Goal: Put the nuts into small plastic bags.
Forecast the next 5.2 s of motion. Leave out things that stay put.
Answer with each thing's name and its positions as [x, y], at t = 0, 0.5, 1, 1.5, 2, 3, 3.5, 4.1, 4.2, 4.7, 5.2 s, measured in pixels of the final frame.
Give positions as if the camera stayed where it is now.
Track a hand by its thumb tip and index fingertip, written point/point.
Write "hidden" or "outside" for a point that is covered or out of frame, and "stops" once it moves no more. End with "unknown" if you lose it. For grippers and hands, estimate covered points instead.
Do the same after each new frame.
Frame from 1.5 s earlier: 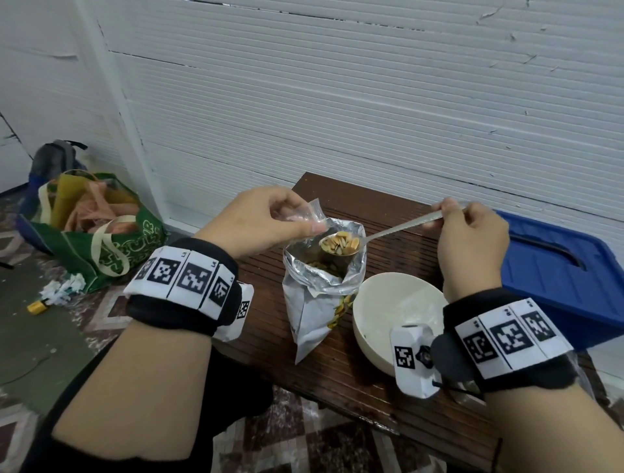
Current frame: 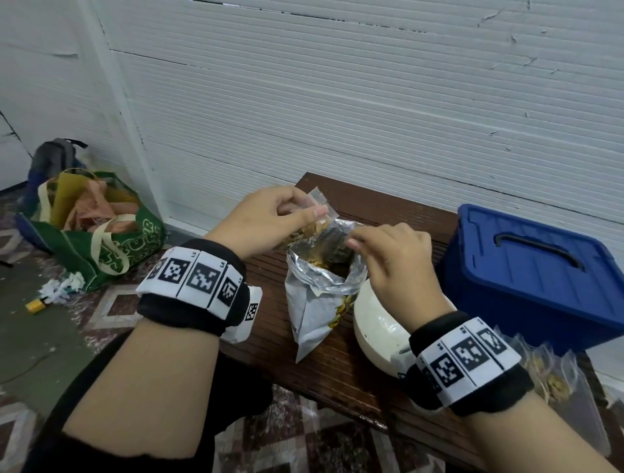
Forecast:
metal spoon: hidden [363, 252] [387, 240] [394, 211] [378, 197] [363, 244] [363, 243] [369, 238] stops
small clear plastic bag: [312, 216] [311, 215] [305, 217] [316, 225] [320, 222] [307, 205] [334, 204] [462, 265] [484, 283] [571, 365] [561, 410]
left hand: [330, 211]/[321, 217] [330, 211]/[323, 214] [327, 227]/[317, 212] [335, 242]/[326, 219] [343, 240]/[335, 213] [320, 190]/[317, 184] [354, 190]/[343, 181] [465, 254]/[464, 231] [491, 275]/[490, 250] [484, 334]/[479, 319] [457, 345]/[450, 331]
right hand: [356, 241]/[347, 246] [384, 226]/[369, 239] [446, 203]/[424, 212] [460, 173]/[436, 184] [424, 157]/[404, 168] [378, 222]/[373, 233] [385, 225]/[384, 230] [493, 227]/[483, 253] [509, 249]/[505, 270] [584, 331]/[589, 354] [576, 386]/[569, 400]

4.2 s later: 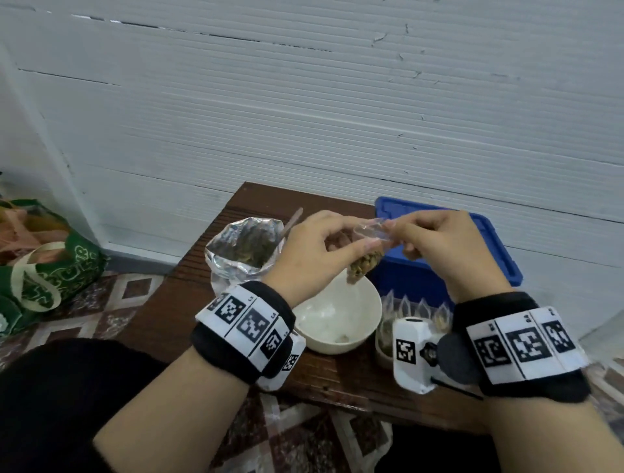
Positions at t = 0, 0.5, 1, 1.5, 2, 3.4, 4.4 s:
small clear plastic bag: [366, 252] [446, 310] [454, 352] stops
small clear plastic bag: hidden hidden hidden hidden [345, 289] [387, 288] [376, 288]
left hand: [373, 245]/[372, 225] [387, 299]/[386, 288] [372, 314]/[369, 304] [352, 335]/[341, 301] [354, 299]/[347, 292] [388, 285]/[354, 243] [392, 312]/[387, 280]
right hand: [386, 222]/[383, 239] [455, 282]/[460, 300] [464, 331]/[460, 343] [456, 330]/[456, 340] [454, 302]/[449, 306] [404, 279]/[405, 296] [391, 283]/[391, 294]

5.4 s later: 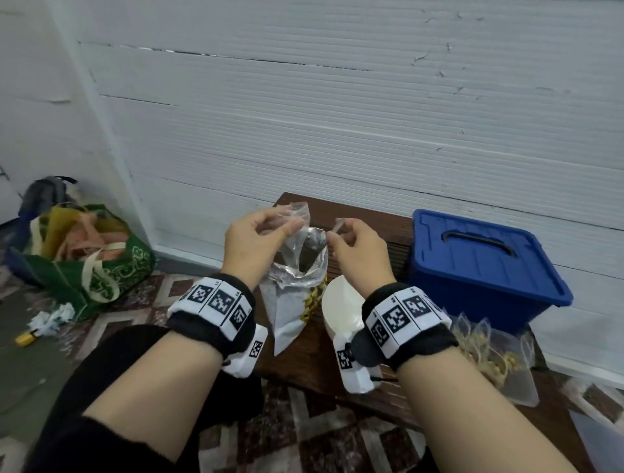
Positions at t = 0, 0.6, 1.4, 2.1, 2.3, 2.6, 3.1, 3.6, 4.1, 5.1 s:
metal spoon: [326, 241] [326, 234] [322, 241] [319, 247] [331, 251] [331, 250] [356, 226] [336, 216] [355, 189] [317, 245]
small clear plastic bag: [293, 224] [296, 219] [298, 213] [287, 217] [291, 218] [265, 195] [272, 233] [286, 237] [271, 219] [273, 223]
left hand: [302, 225]/[294, 210] [308, 225]/[295, 211] [309, 225]/[304, 199] [298, 227]/[293, 207] [301, 228]/[297, 206] [278, 204]/[272, 176] [286, 247]/[284, 225] [306, 253]/[298, 226] [287, 224]/[279, 217] [289, 227]/[283, 219]
right hand: [329, 233]/[331, 227] [318, 239]/[323, 233] [325, 230]/[320, 235] [316, 246]/[314, 257] [338, 239]/[331, 249] [366, 230]/[351, 230] [400, 208]/[385, 204] [363, 194]/[347, 194] [393, 165]/[379, 167] [319, 236]/[320, 249]

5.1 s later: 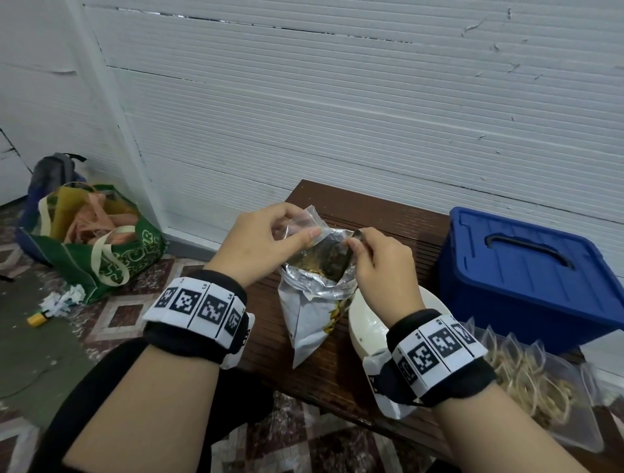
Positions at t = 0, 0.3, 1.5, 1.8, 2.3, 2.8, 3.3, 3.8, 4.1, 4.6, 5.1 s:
metal spoon: [348, 250] [357, 251] [354, 254] [371, 242] [384, 208] [370, 187] [359, 224] [351, 253] [368, 241] [385, 207] [364, 208]
left hand: [321, 233]/[314, 223] [322, 235]/[315, 225] [318, 237]/[311, 226] [315, 238]/[306, 221] [326, 250]/[321, 226] [317, 233]/[309, 220] [312, 226]/[308, 221] [314, 228]/[309, 222] [309, 227]/[305, 218] [315, 244]/[308, 225] [323, 250]/[313, 227]
right hand: [353, 241]/[354, 257] [362, 241]/[359, 252] [385, 230]/[371, 232] [418, 221]/[400, 217] [438, 178]/[420, 175] [418, 157]/[402, 160] [341, 245]/[332, 248] [365, 231]/[359, 243] [409, 210]/[393, 213] [442, 171]/[423, 173] [403, 178]/[386, 180]

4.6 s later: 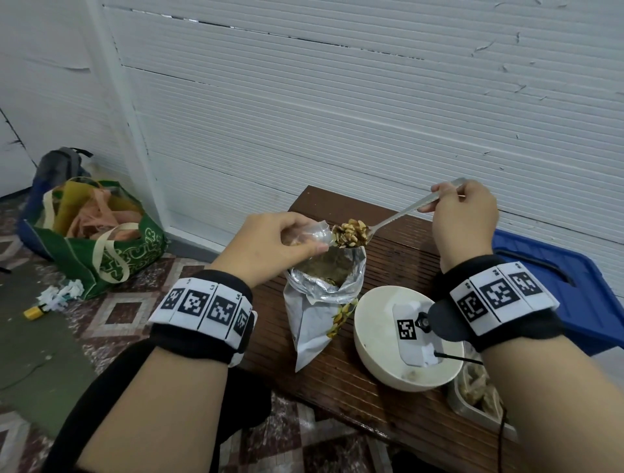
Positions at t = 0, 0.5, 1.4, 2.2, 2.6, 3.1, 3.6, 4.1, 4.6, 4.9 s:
metal spoon: [395, 216] [374, 217] [385, 201] [363, 246] stops
small clear plastic bag: [311, 235] [317, 240] [310, 228] [334, 214] [474, 278] [587, 372] [592, 429] [595, 435] [598, 443] [596, 446]
left hand: [328, 249]/[321, 230] [335, 255]/[325, 233] [329, 236]/[318, 225] [349, 211]/[349, 200] [485, 268]/[487, 246] [562, 360]/[567, 334] [489, 341]/[488, 337] [424, 364]/[409, 328] [421, 330]/[415, 332] [432, 292]/[442, 302]
right hand: [452, 185]/[434, 186] [414, 189]/[397, 190] [435, 173]/[420, 175] [386, 226]/[385, 232] [505, 244]/[479, 275] [609, 351]/[596, 371] [608, 402]/[604, 427] [597, 401]/[596, 412] [593, 391]/[577, 389] [583, 357]/[567, 346]

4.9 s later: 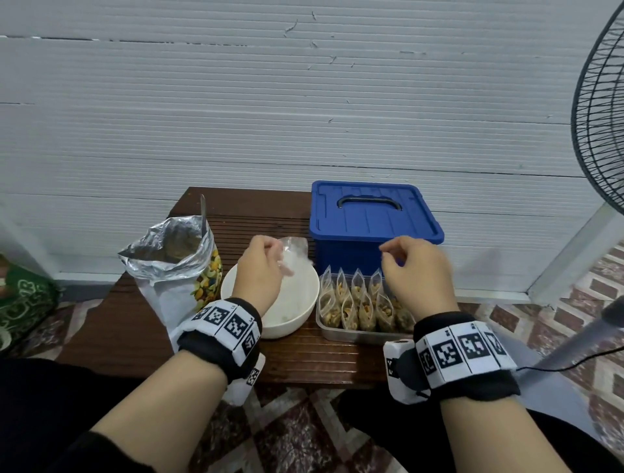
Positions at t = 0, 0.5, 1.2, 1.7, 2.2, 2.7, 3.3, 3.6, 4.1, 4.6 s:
metal spoon: [204, 217] [204, 217] [204, 217] [204, 217] [204, 217] [204, 217] [204, 217] [204, 217] [204, 217] [194, 232]
small clear plastic bag: [294, 255] [293, 245] [283, 258] [301, 258] [307, 260] [305, 257] [288, 254] [227, 221] [140, 220] [149, 227]
left hand: [273, 243]/[282, 249] [269, 241]/[276, 237] [279, 256]/[272, 235] [307, 263]/[274, 221] [328, 286]/[319, 239] [328, 276]/[316, 243] [304, 269]/[295, 239] [246, 227]/[238, 205] [168, 226]/[154, 206] [170, 231]/[159, 217]
right hand: [384, 255]/[377, 251] [307, 259]/[312, 250] [298, 265]/[297, 269] [313, 258]/[313, 263] [318, 239]/[313, 256] [319, 250]/[318, 266] [307, 240]/[305, 255] [280, 235]/[276, 245] [212, 216]/[222, 204] [190, 209]/[194, 221]

